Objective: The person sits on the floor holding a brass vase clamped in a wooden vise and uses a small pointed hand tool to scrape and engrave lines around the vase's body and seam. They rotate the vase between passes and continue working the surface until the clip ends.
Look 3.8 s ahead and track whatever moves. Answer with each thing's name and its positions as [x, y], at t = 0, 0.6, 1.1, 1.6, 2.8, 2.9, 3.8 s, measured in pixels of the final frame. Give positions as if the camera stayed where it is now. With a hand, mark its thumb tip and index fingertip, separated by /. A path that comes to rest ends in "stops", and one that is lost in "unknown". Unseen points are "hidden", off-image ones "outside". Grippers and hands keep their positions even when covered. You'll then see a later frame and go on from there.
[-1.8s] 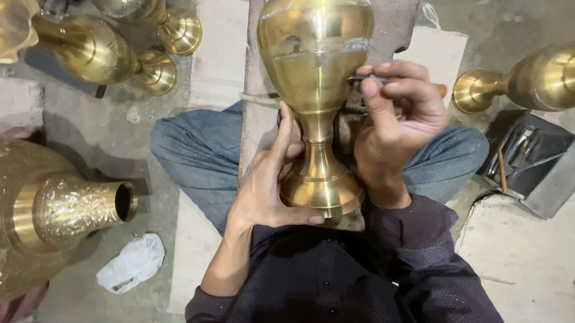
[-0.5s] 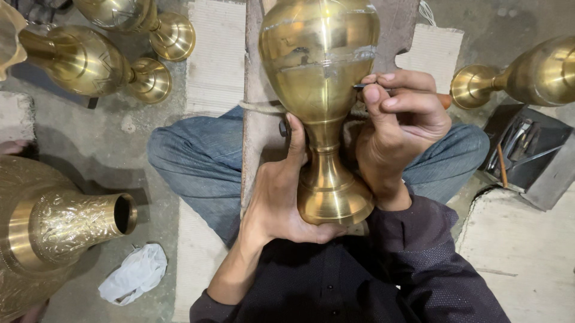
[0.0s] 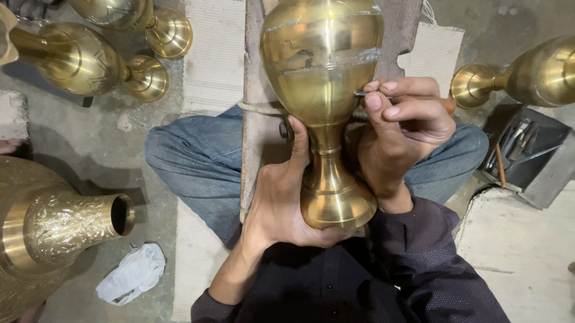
engraving tool with orange wooden handle: [405, 100] [406, 100] [405, 105] [409, 105] [392, 116] [400, 108] [389, 114]
left hand: [350, 227]/[286, 115] [353, 231]/[287, 117] [356, 228]/[289, 117] [358, 229]/[291, 116] [346, 226]/[291, 114] [335, 225]/[288, 112] [339, 220]/[300, 117]
right hand: [371, 97]/[388, 114] [372, 97]/[390, 115] [369, 102]/[386, 118] [373, 102]/[391, 119] [351, 116]/[368, 130] [374, 109]/[391, 123] [374, 115]/[391, 123]

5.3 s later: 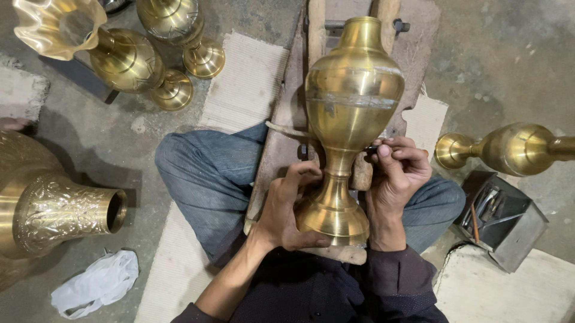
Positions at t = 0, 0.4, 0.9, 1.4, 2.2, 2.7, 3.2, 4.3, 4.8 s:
plain brass vase with gray seam: [349, 121] [349, 119] [346, 117] [352, 109] [353, 105] [344, 111] [341, 116] [338, 118] [341, 115]
engraving tool with orange wooden handle: [395, 151] [395, 151] [423, 165] [428, 117] [422, 112] [423, 107] [422, 109] [423, 115] [421, 118]
left hand: [332, 241]/[317, 171] [331, 234]/[319, 177] [368, 236]/[367, 216] [374, 245]/[362, 220] [378, 241]/[368, 218] [379, 240]/[367, 217] [375, 242]/[366, 214] [374, 241]/[363, 218] [370, 237]/[362, 215]
right hand: [383, 148]/[395, 156] [383, 148]/[395, 156] [410, 164]/[423, 166] [389, 120]/[398, 125] [378, 115]/[385, 127] [378, 123]/[384, 131] [381, 127]/[384, 136] [378, 141]/[379, 137] [389, 137]/[388, 141]

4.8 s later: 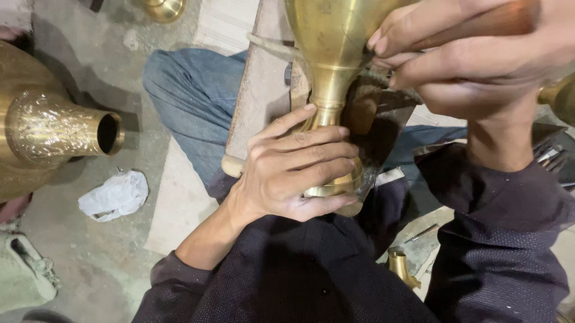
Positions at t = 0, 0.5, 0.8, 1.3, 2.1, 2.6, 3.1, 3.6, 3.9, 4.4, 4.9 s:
plain brass vase with gray seam: [340, 27] [347, 19] [350, 23] [350, 28] [350, 34] [351, 33] [355, 31] [357, 29] stops
engraving tool with orange wooden handle: [454, 32] [456, 56] [438, 59] [437, 60] [439, 65] [438, 67] [435, 72] [432, 76] [434, 78] [424, 84] [416, 86]
left hand: [354, 193]/[348, 168] [326, 194]/[331, 163] [340, 199]/[341, 163] [343, 199]/[342, 167] [346, 200]/[341, 171] [348, 202]/[343, 169] [351, 202]/[347, 170] [352, 197]/[347, 168] stops
right hand: [399, 64]/[396, 70] [420, 55]/[437, 65] [401, 48]/[416, 66] [401, 46]/[413, 67] [404, 50]/[414, 74] [404, 54]/[414, 79] [395, 61]/[407, 81] [390, 65]/[400, 85] [389, 63]/[398, 89] [377, 68]/[388, 90] [364, 70]/[374, 90]

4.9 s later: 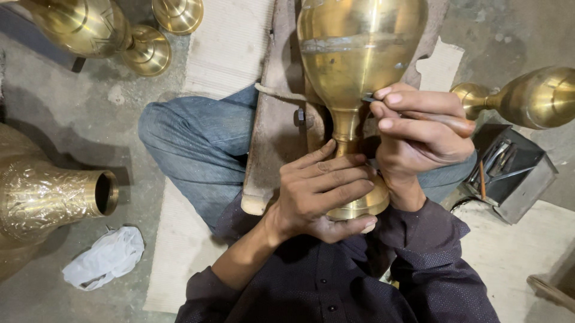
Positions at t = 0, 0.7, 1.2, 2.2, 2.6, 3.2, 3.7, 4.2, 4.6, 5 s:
plain brass vase with gray seam: [358, 69] [349, 68] [343, 65] [360, 60] [365, 62] [358, 58] [355, 62] [355, 63] [351, 65] [343, 70]
engraving tool with orange wooden handle: [419, 113] [493, 124] [470, 158] [492, 124] [461, 58] [453, 56] [453, 54] [454, 57] [454, 54] [446, 59]
left hand: [375, 213]/[368, 186] [345, 211]/[352, 178] [365, 208]/[368, 187] [379, 219]/[372, 187] [385, 218]/[377, 188] [388, 217]/[373, 187] [385, 217]/[376, 189] [386, 217]/[377, 190] [384, 217]/[374, 190] [379, 217]/[372, 187]
right hand: [371, 104]/[383, 120] [462, 118]/[474, 130] [445, 158]/[455, 166] [466, 126]/[478, 129] [414, 69]/[426, 74] [391, 63]/[405, 71] [394, 66]/[404, 82] [389, 75]/[402, 86] [391, 75]/[399, 89] [387, 84]/[391, 96]

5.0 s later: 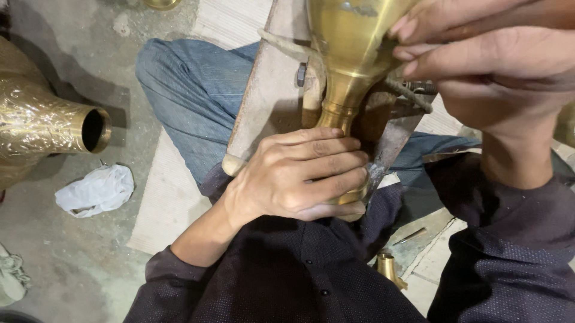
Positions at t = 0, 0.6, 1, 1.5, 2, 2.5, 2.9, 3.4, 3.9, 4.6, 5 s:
plain brass vase with gray seam: [358, 27] [353, 30] [352, 30] [352, 25] [352, 30] [365, 18] [364, 31] [363, 32] [362, 35] stops
engraving tool with orange wooden handle: [485, 25] [477, 32] [481, 35] [484, 36] [483, 40] [468, 60] [454, 70] [456, 73] [450, 76] [452, 80] [455, 77]
left hand: [361, 208]/[360, 173] [358, 204]/[359, 173] [360, 205]/[357, 174] [360, 204]/[357, 173] [359, 208]/[359, 173] [340, 203]/[342, 168] [334, 203]/[339, 170] [335, 202]/[341, 172] [336, 204]/[339, 174] [340, 206]/[342, 176] [341, 206]/[343, 178]
right hand: [403, 50]/[403, 66] [396, 61]/[394, 58] [397, 64]/[400, 74] [403, 67]/[409, 76] [407, 81]/[408, 81] [442, 53]/[461, 66] [421, 56]/[435, 75] [417, 51]/[431, 76] [413, 56]/[416, 87] [418, 62]/[423, 89] [424, 61]/[429, 87]

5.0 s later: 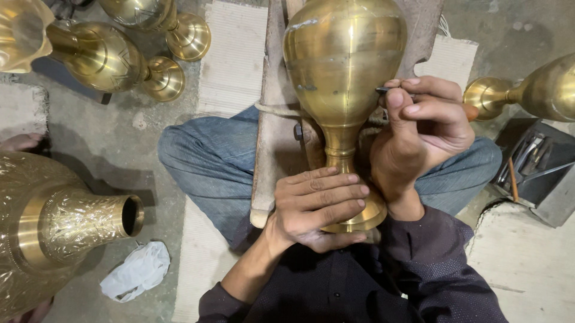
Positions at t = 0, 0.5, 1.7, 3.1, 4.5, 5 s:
engraving tool with orange wooden handle: [427, 100] [424, 108] [420, 114] [412, 123] [493, 165] [489, 150]
left hand: [366, 230]/[360, 205] [368, 231]/[360, 205] [370, 232]/[360, 207] [372, 229]/[365, 203] [348, 144]/[275, 78] [356, 147]/[278, 75]
right hand: [397, 94]/[408, 112] [389, 99]/[405, 119] [381, 108]/[397, 125] [367, 114]/[378, 132] [468, 157]/[480, 171] [458, 150]/[472, 160]

